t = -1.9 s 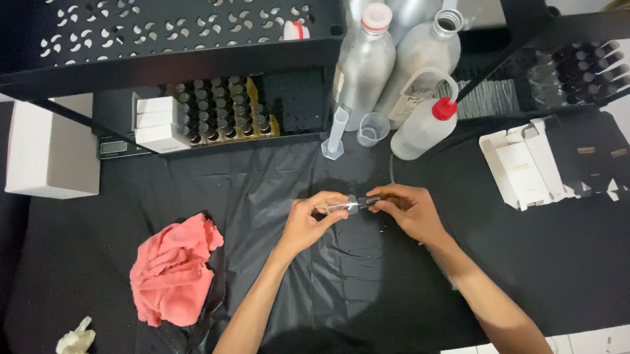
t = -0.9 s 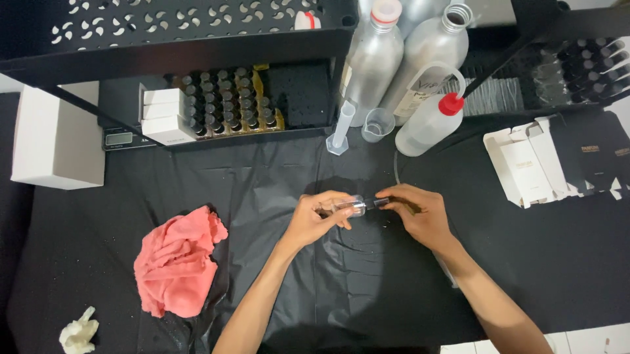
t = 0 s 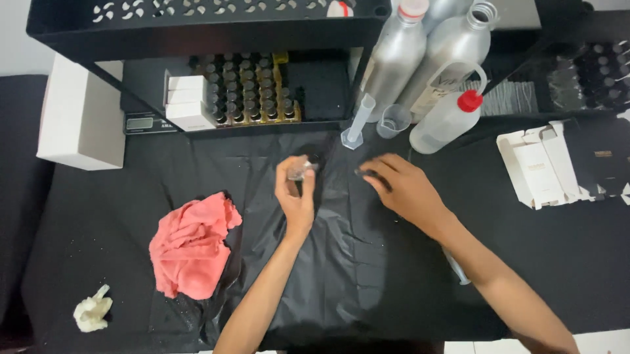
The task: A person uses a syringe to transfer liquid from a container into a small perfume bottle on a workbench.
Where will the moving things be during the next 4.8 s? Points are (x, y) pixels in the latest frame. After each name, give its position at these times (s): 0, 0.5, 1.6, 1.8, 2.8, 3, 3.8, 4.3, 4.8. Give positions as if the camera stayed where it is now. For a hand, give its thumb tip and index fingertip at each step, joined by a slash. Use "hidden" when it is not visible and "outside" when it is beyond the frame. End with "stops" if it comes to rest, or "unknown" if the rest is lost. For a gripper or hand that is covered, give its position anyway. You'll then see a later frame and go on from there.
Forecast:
small clear glass perfume bottle: (299, 171) (281, 167) (351, 195) (353, 196) (349, 194) (337, 178) (268, 156) (274, 153) (269, 150)
black spray pump with dip tube: (313, 160) (288, 146) (371, 194) (372, 195) (365, 192) (356, 178) (309, 151) (294, 148) (308, 168)
small clear cap: (360, 172) hidden (320, 133) stops
left hand: (309, 168)/(301, 160) (285, 161)/(280, 157) (363, 201)/(364, 188) (363, 202)/(364, 189) (340, 182)/(349, 189) (341, 185)/(328, 154) (275, 152)/(262, 144) (279, 156)/(259, 146) (273, 153)/(252, 148)
right hand: (363, 176)/(362, 167) (322, 141)/(323, 138) (374, 194)/(369, 185) (376, 198)/(372, 188) (371, 199)/(361, 197) (358, 187)/(352, 182) (315, 159)/(308, 154) (308, 153)/(295, 147) (315, 166)/(308, 165)

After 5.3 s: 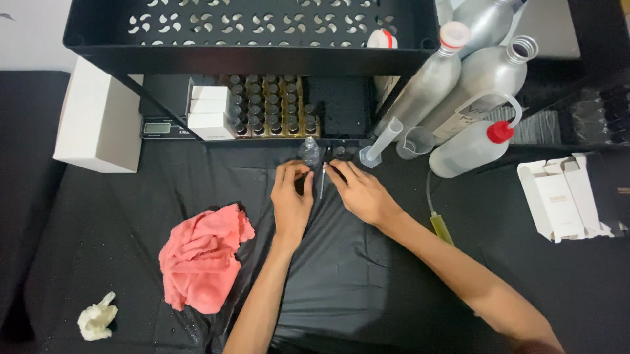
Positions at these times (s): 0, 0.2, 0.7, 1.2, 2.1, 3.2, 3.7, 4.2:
large plastic syringe with tube: (443, 231) (443, 231) (443, 231) (443, 231) (527, 237) (507, 173) (551, 185) (519, 174)
small plastic graduated cylinder: (382, 142) (382, 142) (382, 142) (382, 142) (382, 144) (376, 155) (382, 159) (383, 158)
left hand: (312, 173)/(306, 172) (312, 172)/(308, 163) (317, 177)/(316, 159) (317, 175)/(321, 169) (375, 172)/(368, 148) (371, 189)/(362, 161) (378, 178)/(374, 162) (377, 178)/(376, 158)
right hand: (336, 181)/(327, 170) (340, 180)/(335, 169) (339, 174)/(338, 161) (407, 208)/(408, 190) (551, 271)/(529, 247) (569, 233)/(517, 162) (605, 212)/(556, 174) (587, 199)/(528, 176)

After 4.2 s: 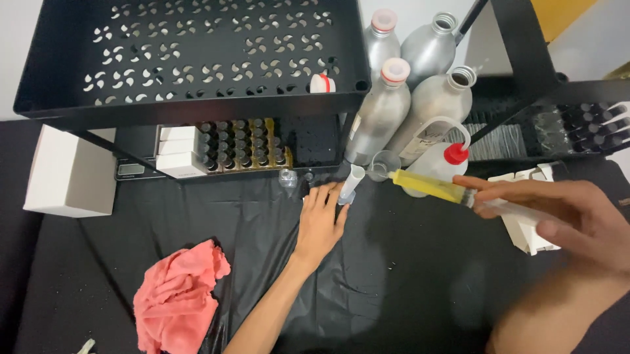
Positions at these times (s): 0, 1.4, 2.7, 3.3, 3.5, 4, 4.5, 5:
large plastic syringe with tube: (468, 198) (431, 163) (421, 176) (421, 175) (418, 174) (456, 166) (464, 170) (458, 173)
small plastic graduated cylinder: (350, 184) (372, 205) (372, 210) stops
left hand: (346, 205)/(343, 185) (366, 228)/(368, 195) (365, 223)/(370, 201) stops
right hand: (524, 222)/(475, 200) (423, 174)/(427, 134) (395, 190)/(472, 144) (397, 184)/(472, 142) (395, 185)/(474, 147) (423, 178)/(455, 165) (423, 179)/(451, 154) (425, 177)/(512, 157)

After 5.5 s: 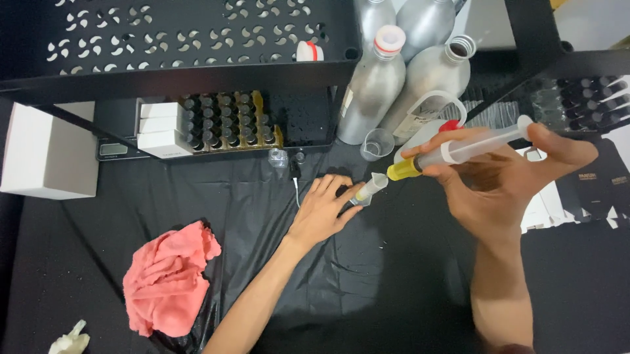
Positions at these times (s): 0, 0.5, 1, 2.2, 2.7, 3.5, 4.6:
large plastic syringe with tube: (455, 152) (458, 153) (456, 156) (456, 157) (458, 154) outside (491, 22)
right hand: (427, 160)/(520, 136) (439, 155)/(488, 123) (442, 154)/(540, 124) (458, 161)/(512, 148) (464, 164)/(527, 149) outside outside/(476, 13)

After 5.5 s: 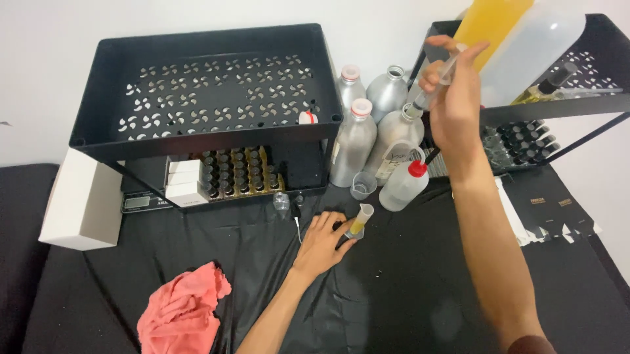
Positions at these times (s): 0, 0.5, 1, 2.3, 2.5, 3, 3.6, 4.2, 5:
large plastic syringe with tube: (434, 83) (482, 71) (476, 179) (430, 178) (426, 179) (422, 179) (434, 180) (482, 106) (415, 97)
right hand: (483, 47)/(428, 44) (567, 42)/(492, 32) (548, 175)/(526, 175) (474, 150)/(454, 132) (463, 151)/(448, 136) (453, 152)/(445, 134) (476, 155)/(472, 133) (540, 97)/(546, 91) (434, 63)/(417, 79)

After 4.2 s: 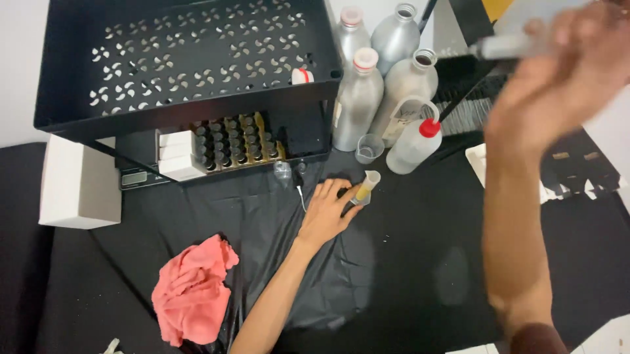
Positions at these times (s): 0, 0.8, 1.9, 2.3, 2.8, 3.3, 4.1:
large plastic syringe with tube: (522, 45) (434, 40) (424, 50) (425, 51) (426, 40) (443, 78) (470, 139)
right hand: (604, 28)/(613, 19) outside/(437, 14) (436, 19)/outside (447, 8)/outside (458, 2)/outside unknown

